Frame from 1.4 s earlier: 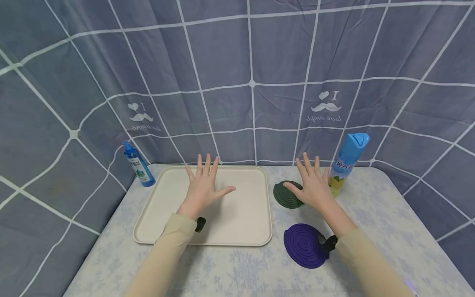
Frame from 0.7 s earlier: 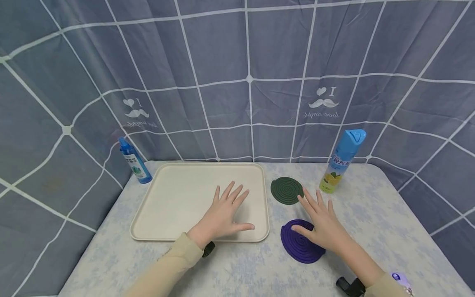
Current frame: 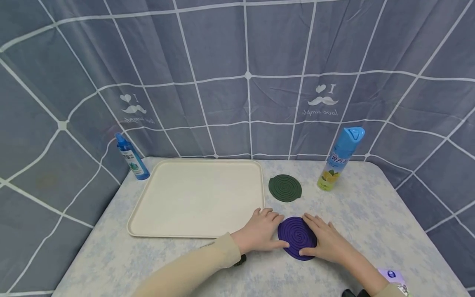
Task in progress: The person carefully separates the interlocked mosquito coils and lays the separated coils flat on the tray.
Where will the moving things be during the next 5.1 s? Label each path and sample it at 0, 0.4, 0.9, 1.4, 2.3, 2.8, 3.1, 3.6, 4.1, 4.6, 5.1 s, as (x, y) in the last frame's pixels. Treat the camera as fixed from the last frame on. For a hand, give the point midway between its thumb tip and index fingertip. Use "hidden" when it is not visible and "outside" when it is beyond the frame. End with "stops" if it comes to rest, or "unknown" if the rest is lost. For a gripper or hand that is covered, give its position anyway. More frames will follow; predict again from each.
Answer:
purple mosquito coil: (298, 238) (299, 237) (301, 237) (290, 213) (250, 205) (252, 211) (243, 202) (245, 209) (237, 197) (242, 203) (245, 219)
purple mosquito coil: (298, 238) (299, 237) (301, 237) (290, 213) (250, 205) (253, 211) (244, 201) (247, 208) (238, 197) (244, 203) (248, 218)
left hand: (284, 232) (287, 235) (287, 234) (278, 208) (248, 201) (250, 208) (240, 197) (245, 204) (233, 193) (238, 197) (238, 202)
right hand: (298, 235) (301, 236) (302, 227) (293, 205) (263, 193) (260, 197) (258, 199) (252, 196) (247, 201) (252, 200) (253, 211)

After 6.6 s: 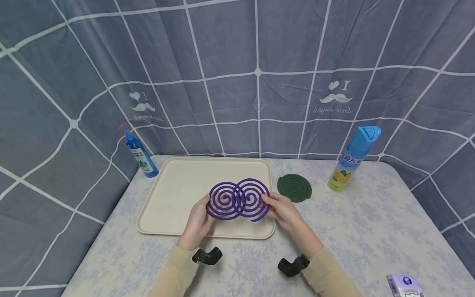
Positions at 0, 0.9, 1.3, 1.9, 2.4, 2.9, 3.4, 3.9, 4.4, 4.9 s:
purple mosquito coil: (225, 200) (209, 215) stops
purple mosquito coil: (252, 199) (249, 208) (247, 214) (246, 216) (248, 212) stops
green mosquito coil: (295, 187) (295, 187) (295, 187) (295, 187) (295, 187) (295, 187) (294, 189) (293, 188) (291, 181) (273, 193)
green mosquito coil: (295, 187) (295, 187) (295, 187) (295, 187) (295, 187) (295, 187) (294, 189) (293, 188) (291, 181) (273, 193)
left hand: (208, 195) (200, 204) (210, 217) (209, 216) (211, 205) (270, 183) (281, 190) (280, 190) (279, 178) (270, 194)
right hand: (258, 197) (258, 205) (257, 206) (255, 213) (262, 205) (298, 181) (302, 184) (299, 183) (296, 177) (280, 188)

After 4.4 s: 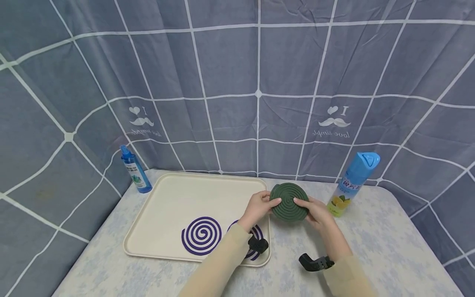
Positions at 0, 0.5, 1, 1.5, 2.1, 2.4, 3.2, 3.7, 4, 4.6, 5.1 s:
green mosquito coil: (289, 202) (271, 214) (259, 223) (255, 221) (251, 215) (254, 220) (252, 221) (256, 249) (257, 252) (254, 241) (253, 235)
green mosquito coil: (289, 202) (271, 214) (259, 223) (256, 221) (252, 214) (256, 219) (254, 220) (256, 249) (258, 253) (256, 242) (255, 236)
left hand: (277, 198) (267, 215) (256, 224) (251, 219) (248, 213) (251, 218) (250, 217) (252, 223) (252, 232) (244, 224) (242, 219)
right hand: (294, 197) (277, 209) (272, 214) (268, 214) (264, 218) (267, 217) (264, 220) (258, 235) (257, 237) (262, 230) (263, 225)

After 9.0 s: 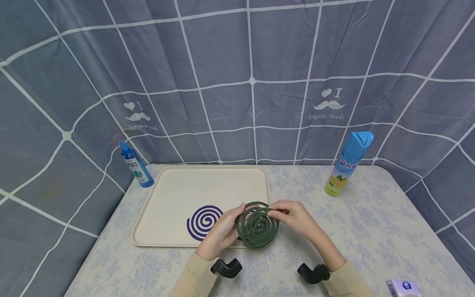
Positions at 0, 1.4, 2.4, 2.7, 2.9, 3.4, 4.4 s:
green mosquito coil: (255, 224) (252, 220) (246, 216) (245, 218) (244, 217) (248, 223) (248, 214)
green mosquito coil: (259, 227) (257, 223) (274, 228) (277, 228) (277, 226) (280, 222) (277, 210)
left hand: (249, 206) (243, 205) (234, 202) (235, 203) (235, 201) (241, 204) (233, 197)
right hand: (264, 214) (266, 216) (278, 212) (280, 212) (280, 210) (274, 199) (277, 192)

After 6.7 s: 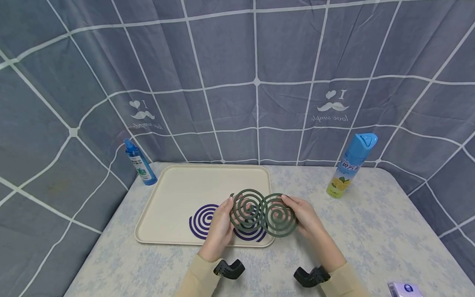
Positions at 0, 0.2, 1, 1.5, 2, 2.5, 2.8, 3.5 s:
green mosquito coil: (248, 210) (248, 208) (235, 194) (214, 187) stops
green mosquito coil: (278, 214) (278, 213) (276, 196) (271, 190) (268, 190) (261, 187) (254, 189) (250, 191)
left hand: (234, 197) (234, 196) (218, 192) (200, 181) (201, 180) (213, 193) stops
right hand: (279, 197) (279, 196) (290, 189) (283, 184) (279, 184) (270, 178) (262, 178) (251, 191)

